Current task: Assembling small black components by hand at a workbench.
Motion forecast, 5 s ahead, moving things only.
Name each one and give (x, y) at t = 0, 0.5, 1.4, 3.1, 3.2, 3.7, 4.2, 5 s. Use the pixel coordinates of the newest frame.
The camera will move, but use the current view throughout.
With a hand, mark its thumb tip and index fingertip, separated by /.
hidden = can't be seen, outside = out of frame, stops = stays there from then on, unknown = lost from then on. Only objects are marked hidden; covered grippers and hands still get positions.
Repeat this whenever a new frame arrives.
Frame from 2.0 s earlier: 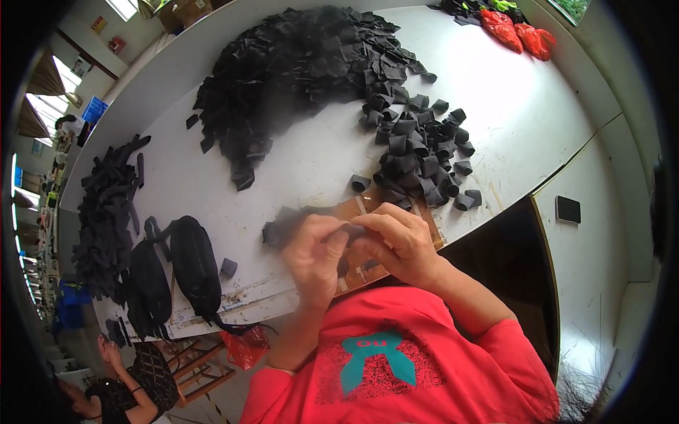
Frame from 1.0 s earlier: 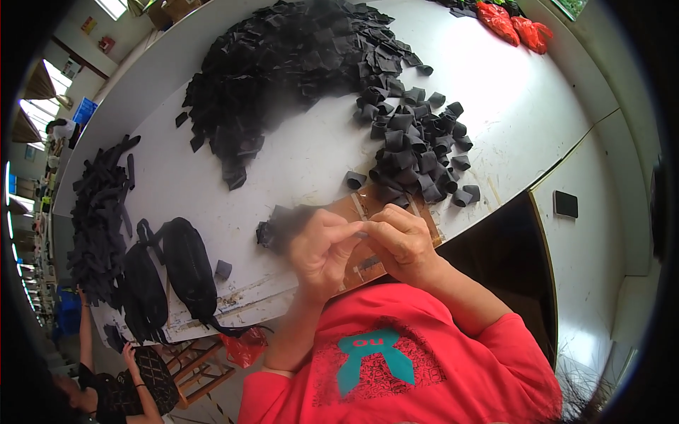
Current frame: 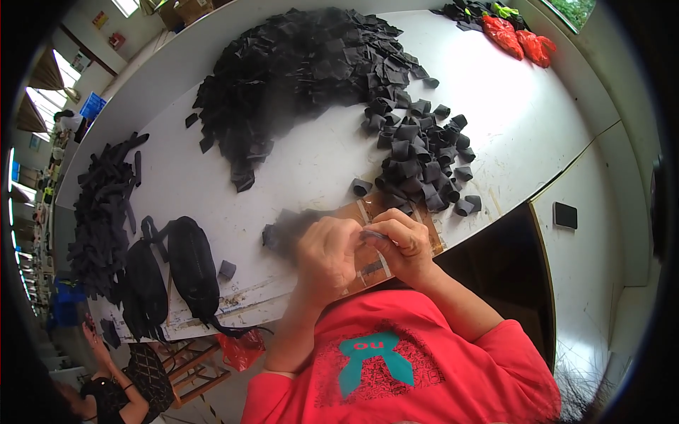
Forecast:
small black fabric piece: (370, 235) (372, 235) (359, 236) (369, 235) (364, 235) (380, 235) (381, 231) (393, 213)
left hand: (355, 230)/(353, 230) (361, 232)/(366, 224) (338, 235)/(343, 228) (359, 235)/(364, 227) (361, 239)/(361, 229) (370, 240)/(368, 225) (362, 237)/(358, 230) (368, 223)/(363, 219)
right hand: (369, 238)/(367, 230) (369, 244)/(369, 228) (369, 244)/(371, 227) (373, 243)/(371, 228) (371, 244)/(368, 228) (371, 241)/(370, 233) (376, 237)/(375, 233) (400, 198)/(398, 204)

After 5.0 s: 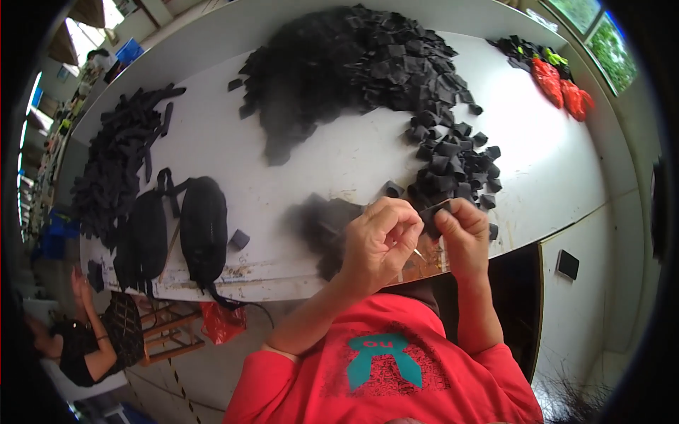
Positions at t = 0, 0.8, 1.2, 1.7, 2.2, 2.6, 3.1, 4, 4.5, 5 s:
small black fabric piece: hidden (300, 213) (282, 202) (364, 254) (363, 255) (369, 261) (391, 261) (394, 233) (393, 239) hidden
left hand: (410, 223)/(407, 218) (290, 213)/(286, 215) (276, 213)/(278, 213) (339, 254)/(347, 250) (354, 257)/(352, 258) (362, 258)/(361, 257) (379, 253)/(379, 244) (374, 223)/(377, 220) (381, 236)/(377, 232) (311, 200)/(303, 194)
right hand: (443, 207)/(439, 212) (409, 251)/(411, 243) (384, 272)/(385, 273) (370, 254)/(359, 257) (376, 262)/(383, 250) (377, 271)/(377, 262) (407, 250)/(404, 262) (399, 249)/(415, 226) (411, 245)/(413, 229) (454, 213)/(449, 211)

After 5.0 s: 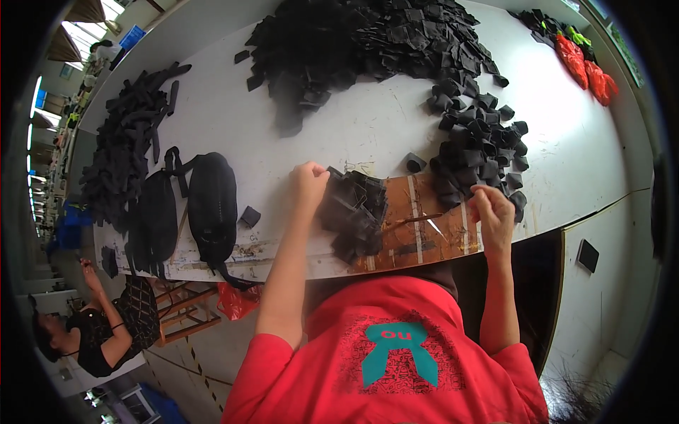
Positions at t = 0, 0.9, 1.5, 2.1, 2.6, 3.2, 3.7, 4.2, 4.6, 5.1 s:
small black fabric piece: (332, 177) (372, 224) (400, 227) (423, 231) (438, 222) (418, 217) (434, 212) hidden hidden hidden
small black fabric piece: hidden hidden hidden hidden hidden hidden hidden (309, 182) (355, 208) (362, 218)
left hand: (325, 174)/(317, 167) (357, 225)/(362, 225) (390, 235)/(387, 229) (400, 218)/(408, 202) (421, 215)/(425, 194) (397, 216)/(400, 206) (371, 191)/(370, 182) (303, 180)/(302, 178) (337, 204)/(335, 201) (345, 216)/(345, 217)
right hand: (478, 191)/(472, 189) (379, 244)/(391, 245) (411, 238)/(411, 232) (436, 208)/(426, 227) (429, 232)/(442, 200) (422, 225)/(431, 213) (455, 206)/(456, 213) (399, 247)/(399, 243) (356, 224)/(369, 228) (361, 229)/(378, 228)

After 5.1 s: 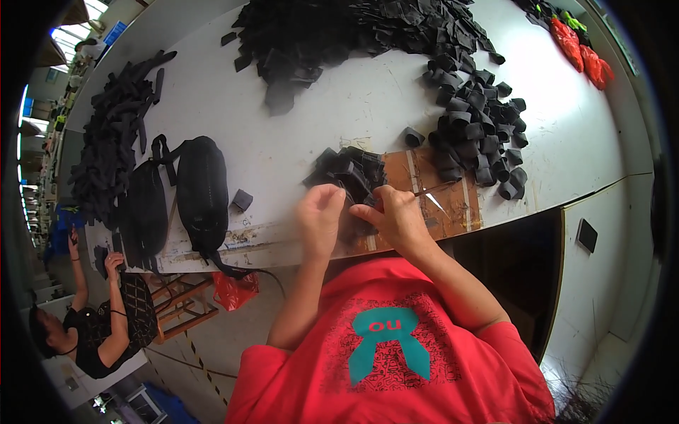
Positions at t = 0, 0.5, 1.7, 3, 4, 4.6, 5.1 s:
small black fabric piece: (361, 195) (384, 210) (433, 188) (430, 184) (455, 183) (477, 120) hidden
left hand: (342, 193)/(342, 195) (371, 211)/(363, 203) (420, 183)/(427, 169) (422, 186)/(423, 177) (430, 192)/(425, 181) (362, 165)/(359, 160) (366, 197)/(362, 195)
right hand: (359, 206)/(377, 205) (392, 216)/(393, 210) (428, 206)/(447, 176) (431, 194)/(441, 183) (464, 208)/(479, 203) (493, 128)/(498, 119) (421, 217)/(427, 209)

